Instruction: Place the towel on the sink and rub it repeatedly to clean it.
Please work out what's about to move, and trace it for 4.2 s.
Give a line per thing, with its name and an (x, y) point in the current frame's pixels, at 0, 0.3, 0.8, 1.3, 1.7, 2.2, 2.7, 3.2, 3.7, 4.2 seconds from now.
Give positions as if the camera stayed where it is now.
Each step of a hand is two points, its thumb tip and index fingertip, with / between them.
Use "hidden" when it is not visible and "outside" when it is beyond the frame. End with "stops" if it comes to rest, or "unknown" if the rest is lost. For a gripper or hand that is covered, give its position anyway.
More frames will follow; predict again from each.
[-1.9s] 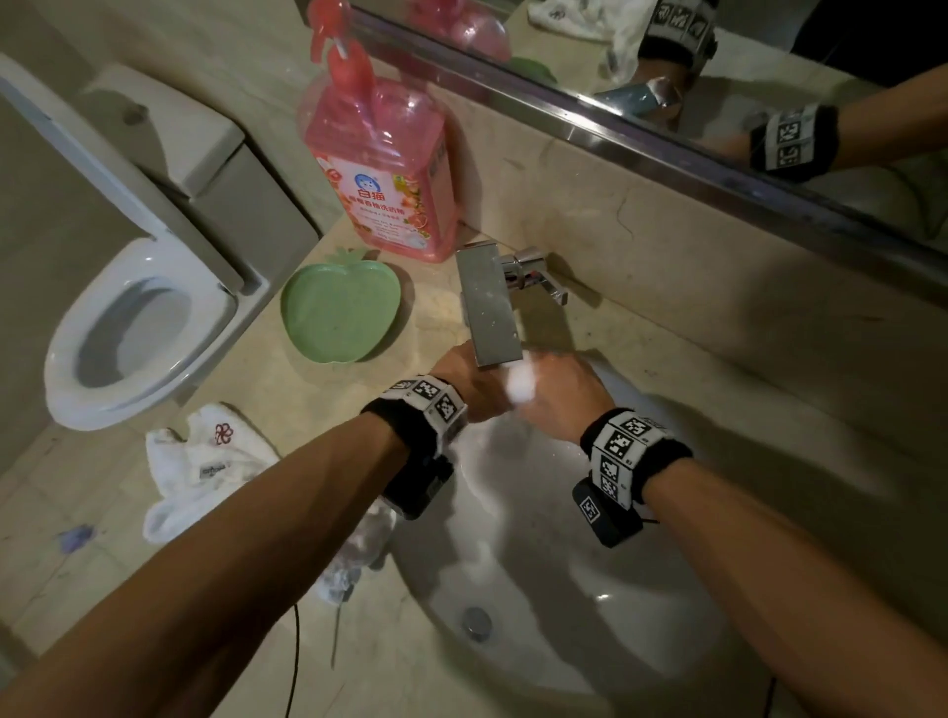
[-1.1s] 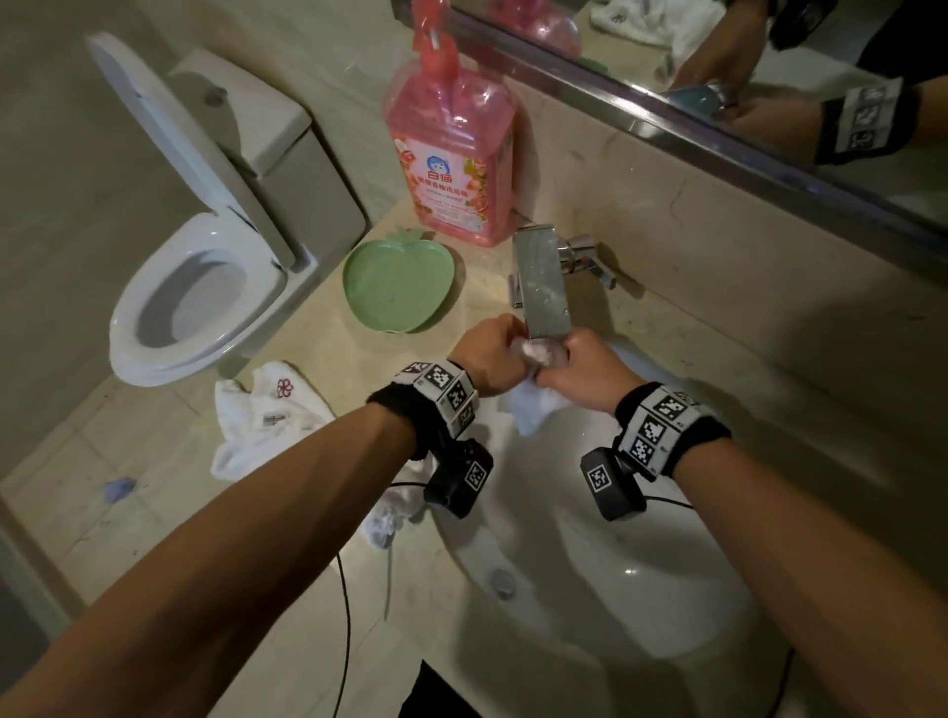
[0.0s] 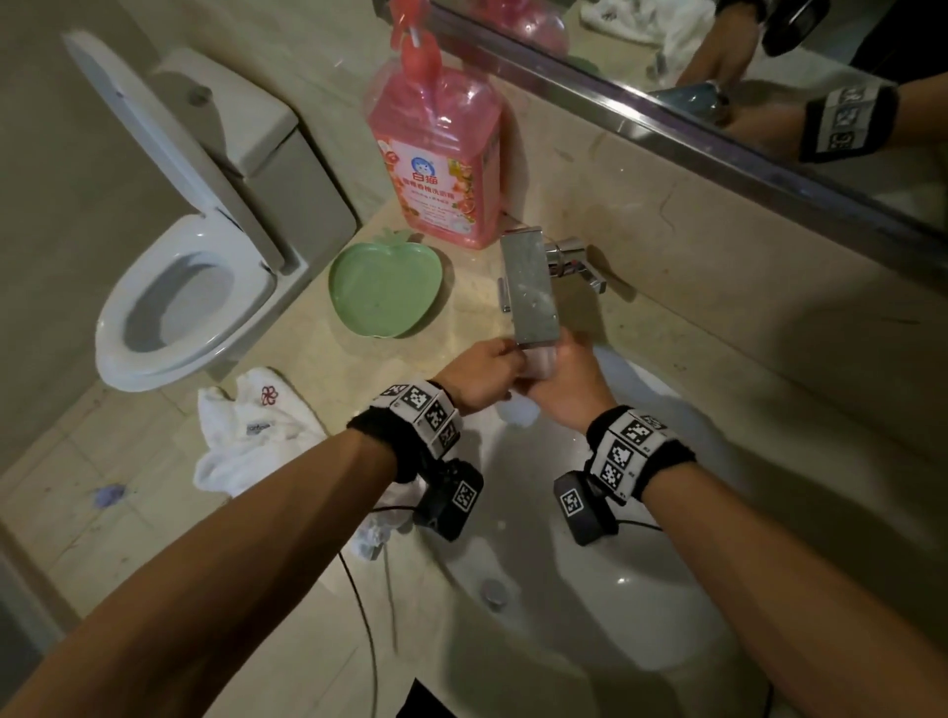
small white towel: (529, 379) (535, 374) (539, 369) (544, 371) (526, 366) (514, 384) (542, 386) (534, 385) (515, 401) (520, 392)
left hand: (532, 367)/(536, 363) (522, 414)/(524, 352) (528, 376)/(538, 339) (545, 378)/(535, 369) (515, 378)/(510, 339) (510, 384)/(503, 359) (523, 382)/(529, 366) (493, 361)/(508, 355) (525, 391)/(509, 352) (528, 389)/(512, 361)
right hand: (507, 383)/(521, 341) (543, 372)/(538, 346) (528, 395)/(533, 367) (538, 379)/(544, 382) (520, 390)/(521, 352) (511, 384)/(508, 356) (556, 366)/(567, 341) (541, 372)/(546, 340) (539, 371)/(539, 344) (533, 364)/(532, 350)

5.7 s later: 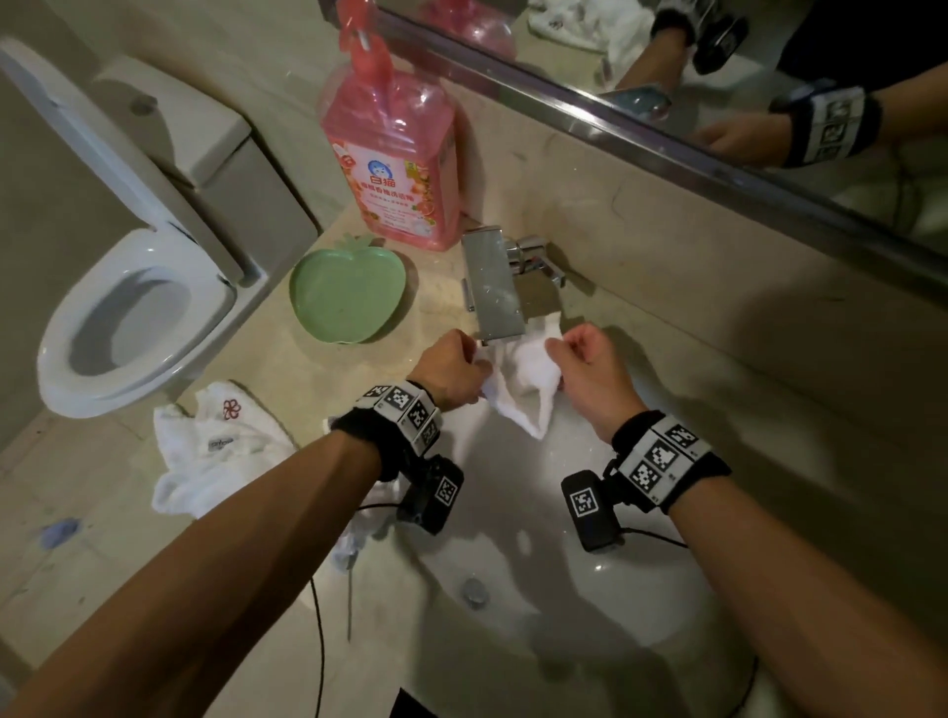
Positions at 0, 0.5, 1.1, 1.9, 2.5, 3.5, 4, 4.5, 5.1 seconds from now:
small white towel: (524, 373) (490, 392) (505, 381) (521, 363) (510, 363) (477, 370) (502, 370) (505, 365) (496, 368)
left hand: (487, 360)/(477, 355) (477, 347)/(465, 357) (483, 350)/(465, 363) (503, 392)/(496, 356) (501, 352)/(497, 359) (456, 375)/(447, 353) (495, 405)/(490, 359) (494, 341)/(482, 341) (481, 414)/(499, 361)
right hand: (548, 340)/(557, 349) (481, 418)/(494, 372) (520, 356)/(512, 342) (537, 378)/(527, 354) (495, 375)/(507, 365) (487, 377)/(485, 361) (516, 365)/(510, 379) (486, 378)/(493, 347) (504, 382)/(481, 354)

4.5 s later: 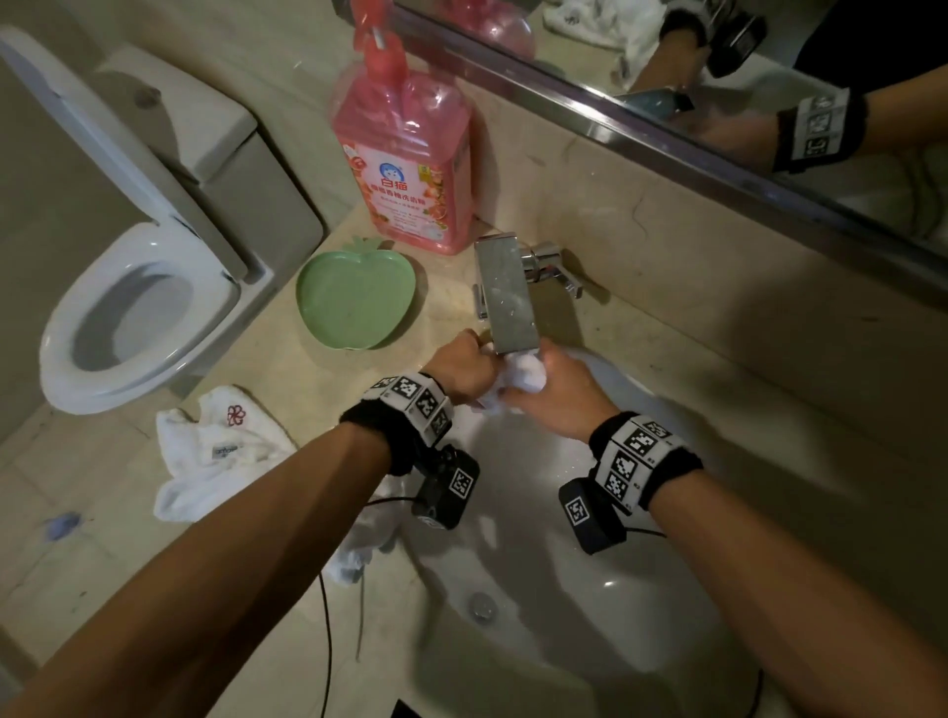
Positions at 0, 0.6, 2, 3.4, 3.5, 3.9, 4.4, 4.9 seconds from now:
left hand: (506, 351)/(493, 349) (491, 426)/(510, 371) (543, 408)/(533, 375) (477, 339)/(464, 336) (473, 345)/(464, 346) (453, 371)/(469, 353) (512, 403)/(495, 347) (490, 392)/(480, 351)
right hand: (498, 389)/(504, 357) (516, 394)/(493, 366) (521, 386)/(526, 360) (532, 377)/(539, 376) (531, 380)/(535, 370) (553, 362)/(534, 349) (571, 365)/(540, 362) (502, 389)/(497, 373)

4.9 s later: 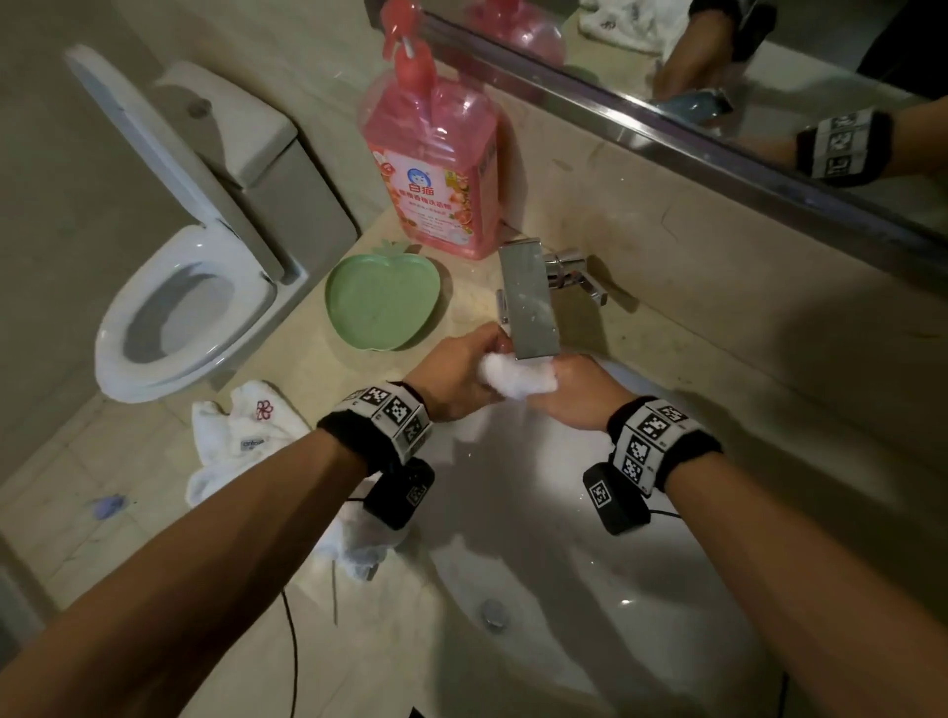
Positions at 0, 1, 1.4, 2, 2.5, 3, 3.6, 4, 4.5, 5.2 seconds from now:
small white towel: (518, 376) (540, 378) (546, 382) (500, 392) (533, 403) (547, 384) (529, 386) (570, 367) (507, 375) (548, 383)
left hand: (507, 397)/(499, 356) (538, 351)/(533, 374) (531, 386)/(517, 365) (498, 385)/(487, 347) (518, 382)/(521, 358) (532, 357)/(510, 363) (505, 413)/(502, 357) (540, 390)/(543, 378) (502, 403)/(496, 339) (542, 398)/(538, 350)
right hand: (521, 395)/(517, 379) (530, 396)/(538, 375) (548, 389)/(549, 388) (504, 383)/(505, 367) (538, 386)/(529, 372) (572, 361)/(586, 351) (553, 393)/(532, 349) (594, 385)/(587, 361) (517, 397)/(504, 374) (553, 395)/(556, 361)

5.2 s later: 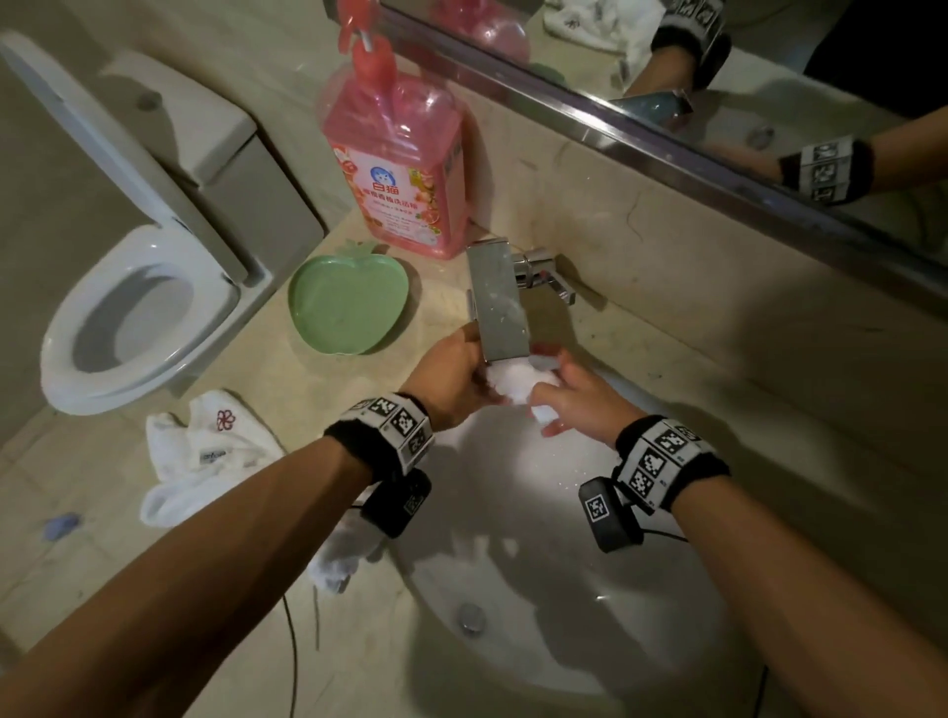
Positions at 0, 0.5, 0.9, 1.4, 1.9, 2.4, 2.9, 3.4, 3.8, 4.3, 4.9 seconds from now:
small white towel: (521, 383) (483, 383) (537, 370) (516, 401) (513, 465) (520, 490) (530, 481) (523, 477) (518, 509) (532, 497) (523, 485)
left hand: (515, 399)/(511, 351) (483, 419)/(490, 394) (533, 408)/(524, 375) (478, 413)/(481, 365) (482, 436)/(499, 403) (494, 493)/(482, 482) (511, 521)/(514, 435) (480, 467)/(491, 433) (486, 517)/(492, 502) (500, 538)/(511, 461) (482, 474)/(507, 441)
right hand: (526, 396)/(529, 362) (491, 386)/(482, 357) (553, 382)/(581, 291) (512, 450)/(520, 375) (497, 528)/(490, 467) (523, 506)/(538, 494) (517, 514)/(526, 470) (484, 533)/(510, 504) (522, 524)/(537, 530) (522, 529)/(531, 483) (482, 553)/(515, 519)

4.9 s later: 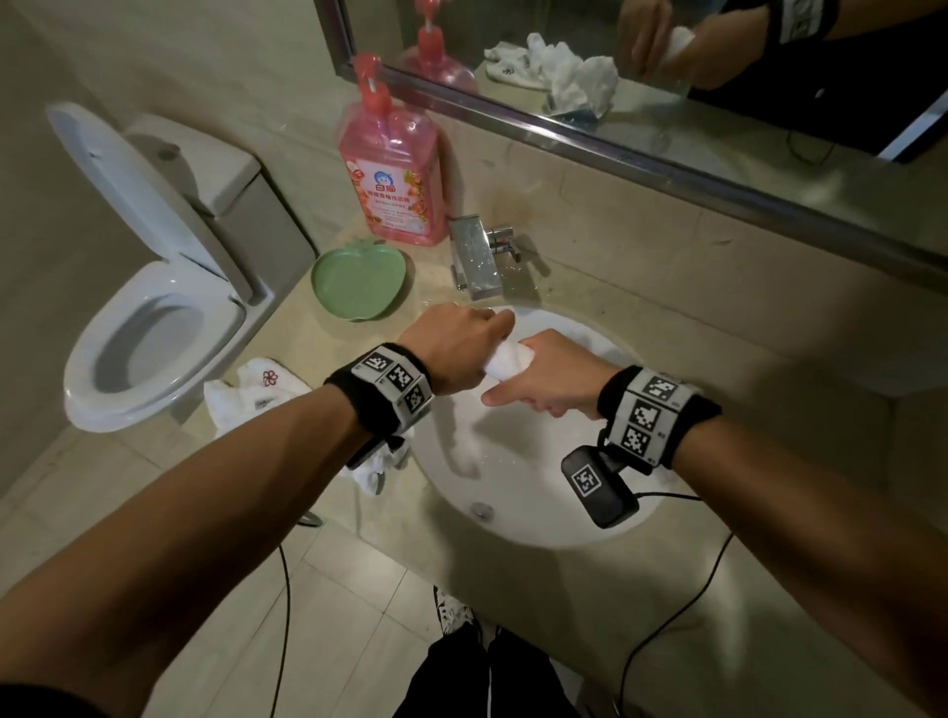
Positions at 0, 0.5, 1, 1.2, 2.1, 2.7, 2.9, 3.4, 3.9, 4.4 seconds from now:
small white towel: (508, 358) (508, 379) (513, 372) (512, 373) (529, 346) (522, 313) (530, 313) (519, 333) (534, 366) (554, 394)
left hand: (479, 357)/(494, 334) (488, 393)/(493, 387) (500, 388)/(499, 380) (495, 396)/(496, 392) (521, 352)/(517, 312) (528, 305)/(524, 293) (528, 306)/(527, 293) (541, 311)/(550, 300) (536, 339)/(536, 346) (552, 358)/(553, 358)
right hand: (485, 400)/(506, 386) (512, 387)/(525, 384) (516, 379)/(526, 363) (515, 380)/(525, 367) (512, 377)/(555, 365) (520, 317)/(524, 306) (533, 312)/(536, 298) (520, 334)/(537, 310) (553, 365)/(554, 339) (573, 391)/(600, 353)

